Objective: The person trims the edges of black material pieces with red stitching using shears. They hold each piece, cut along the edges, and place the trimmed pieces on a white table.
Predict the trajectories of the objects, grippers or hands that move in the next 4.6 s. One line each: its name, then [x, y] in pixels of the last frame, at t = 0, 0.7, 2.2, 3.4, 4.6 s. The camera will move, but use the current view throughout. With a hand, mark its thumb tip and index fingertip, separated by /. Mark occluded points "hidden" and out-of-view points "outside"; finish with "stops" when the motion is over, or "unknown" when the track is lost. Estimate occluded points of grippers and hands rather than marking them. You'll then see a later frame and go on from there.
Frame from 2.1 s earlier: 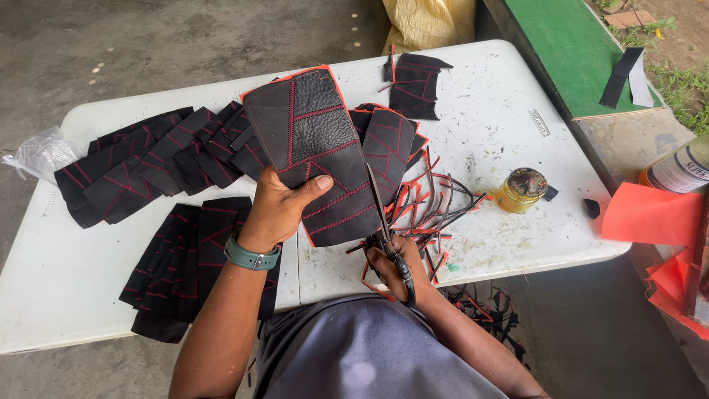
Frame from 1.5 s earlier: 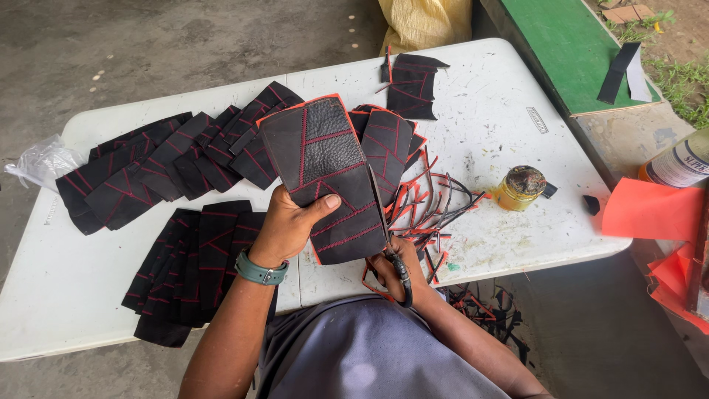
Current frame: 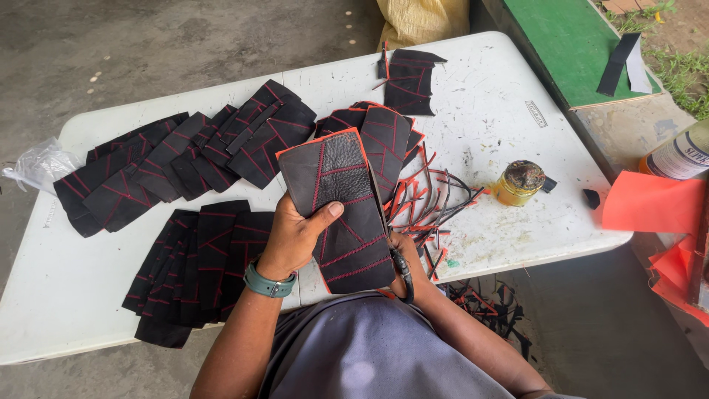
black shears: [391, 246] [397, 245] [441, 191] [374, 223] [381, 215]
black leather piece with red stitching: [338, 211] [352, 234] [326, 232] [296, 184] [294, 191]
left hand: [340, 205]/[339, 181] [352, 226]/[357, 204] [399, 254]/[400, 242] [350, 187]/[346, 173] [350, 195]/[342, 177]
right hand: [367, 254]/[372, 254] [373, 249]/[371, 234] [399, 209]/[390, 199] [355, 236]/[362, 243] [365, 228]/[366, 235]

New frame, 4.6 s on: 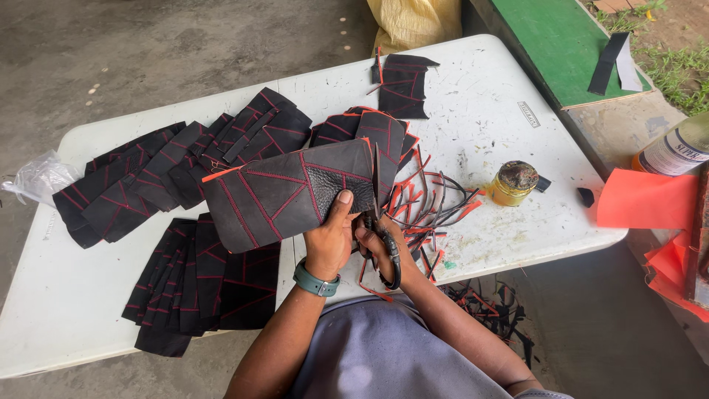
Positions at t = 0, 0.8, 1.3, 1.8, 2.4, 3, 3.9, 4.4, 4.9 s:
black shears: [377, 216] [380, 213] [385, 211] [405, 199] [386, 230] [379, 230] [377, 232] [375, 231] [378, 237]
black leather piece with red stitching: [290, 194] [299, 199] [305, 204] [308, 194] [278, 143] [285, 142] [286, 143] [294, 148] [297, 161]
left hand: [346, 197]/[337, 179] [352, 201]/[349, 187] [355, 211]/[351, 193] [343, 216]/[343, 192] [305, 185]/[300, 156] [317, 183]/[313, 162] [318, 187]/[315, 173] [304, 183]/[308, 160] [319, 192]/[317, 182]
right hand: [361, 230]/[363, 236] [364, 226]/[363, 238] [368, 227]/[370, 230] [394, 211]/[387, 231] [375, 254]/[375, 253] [366, 254]/[368, 248] [365, 253]/[372, 259] [364, 253]/[372, 262] [362, 252]/[367, 252]

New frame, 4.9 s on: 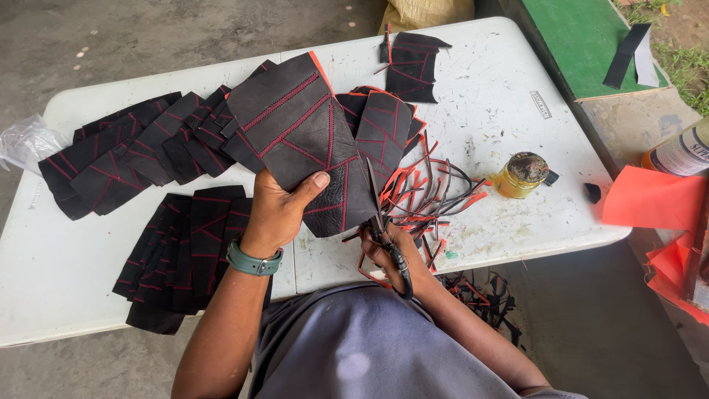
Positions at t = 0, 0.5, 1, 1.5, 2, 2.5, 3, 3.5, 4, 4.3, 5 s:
black shears: [382, 227] [379, 228] [383, 229] [388, 230] [386, 232] [390, 230] [388, 230] [391, 229] [391, 227] [389, 228] [396, 223]
black leather piece with red stitching: [302, 144] [305, 151] [319, 163] [331, 176] [330, 178] [336, 190] [334, 192] [345, 205] [346, 210] [346, 213] [357, 233]
left hand: [325, 178]/[323, 167] [324, 178]/[323, 164] [334, 190]/[336, 184] [343, 200]/[345, 198] [333, 180]/[329, 150] [339, 190]/[336, 164] [338, 190]/[338, 165] [348, 204]/[348, 178] [348, 208]/[349, 181] [349, 212]/[350, 184] [358, 227]/[361, 196]
right hand: [365, 242]/[369, 242] [362, 243]/[366, 251] [368, 246]/[369, 257] [369, 244]/[375, 247] [367, 245]/[371, 256] [372, 242]/[371, 232] [378, 232]/[376, 246] [375, 229]/[369, 239] [375, 236]/[371, 236] [371, 235]/[369, 239] [377, 232]/[373, 230]

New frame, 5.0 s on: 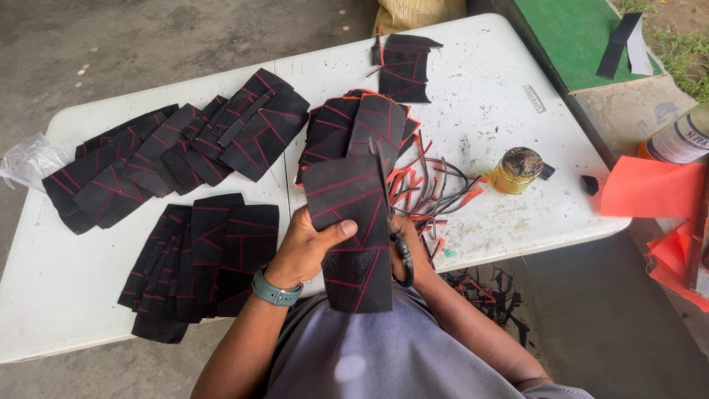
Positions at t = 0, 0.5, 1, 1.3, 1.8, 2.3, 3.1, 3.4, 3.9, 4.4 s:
black shears: [392, 222] [399, 208] [413, 216] [424, 225] [440, 205] [436, 209] [443, 209] [444, 212] [426, 200] [431, 182]
black leather piece with red stitching: [350, 233] [348, 236] [330, 227] [344, 287] [238, 270] [206, 245] [201, 268] stops
black leather piece with red stitching: [377, 130] [377, 130] [377, 130] [377, 130] [377, 130] [377, 130] [372, 139] [380, 133] [335, 154] [273, 165]
stack of black stitched leather pieces: [196, 265] [196, 265] [196, 265] [196, 265] [151, 274] [157, 269] [162, 273] stops
left hand: [353, 227]/[354, 197] [353, 232]/[356, 204] [293, 201]/[285, 170] [311, 293]/[324, 259] [239, 290]/[204, 266] [249, 260]/[237, 238] [366, 161]/[355, 141] [365, 165]/[353, 155] [364, 214]/[366, 181] [324, 191]/[324, 169]
right hand: [373, 232]/[369, 230] [385, 225]/[376, 234] [401, 255]/[393, 226] [417, 266]/[412, 253] [419, 224]/[422, 233] [417, 222]/[420, 235] [422, 222]/[426, 233] [421, 224]/[429, 236] [396, 223]/[404, 213] [399, 199]/[408, 195]

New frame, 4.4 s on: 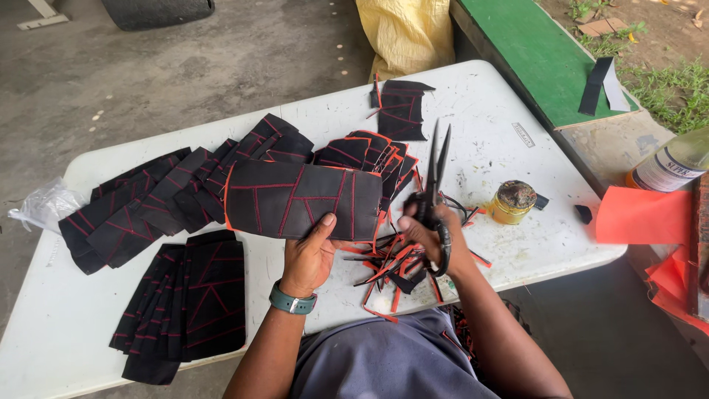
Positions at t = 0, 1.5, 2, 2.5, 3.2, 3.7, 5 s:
black shears: [431, 205] [364, 239] [365, 241] [366, 239] [376, 231] [381, 224] [393, 244]
black leather piece with red stitching: [304, 201] [268, 201] [275, 199] [275, 196] [295, 208] [297, 214] [265, 166]
left hand: [330, 216]/[330, 196] [328, 196]/[319, 183] [331, 197]/[314, 176] [328, 201]/[312, 180] [344, 214]/[334, 198] [350, 218]/[338, 201] [316, 210]/[310, 178]
right hand: [401, 222]/[410, 217] [347, 254]/[352, 247] [349, 253]/[354, 258] [350, 251]/[356, 266] [360, 248]/[360, 260] [364, 242]/[359, 233] [379, 259]/[383, 270]

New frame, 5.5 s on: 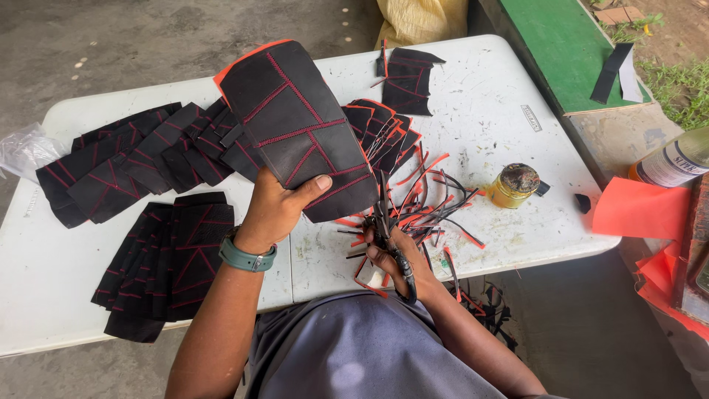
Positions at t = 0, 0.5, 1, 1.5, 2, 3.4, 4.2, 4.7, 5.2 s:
black leather piece with red stitching: [297, 131] [293, 130] [305, 123] [315, 136] [313, 143] [340, 188] [342, 212] [348, 225] [351, 241]
left hand: [327, 180]/[325, 158] [327, 179]/[326, 157] [317, 159]/[312, 129] [331, 175]/[332, 154] [331, 179]/[331, 154] [334, 206]/[343, 175] [344, 197]/[346, 181] [348, 209]/[350, 187] [353, 223]/[356, 201]
right hand: [366, 250]/[370, 243] [367, 245]/[376, 251] [370, 248]/[369, 254] [367, 247]/[373, 248] [367, 248]/[369, 259] [369, 240]/[370, 253] [363, 255]/[372, 263] [372, 240]/[365, 243] [370, 235]/[362, 231]

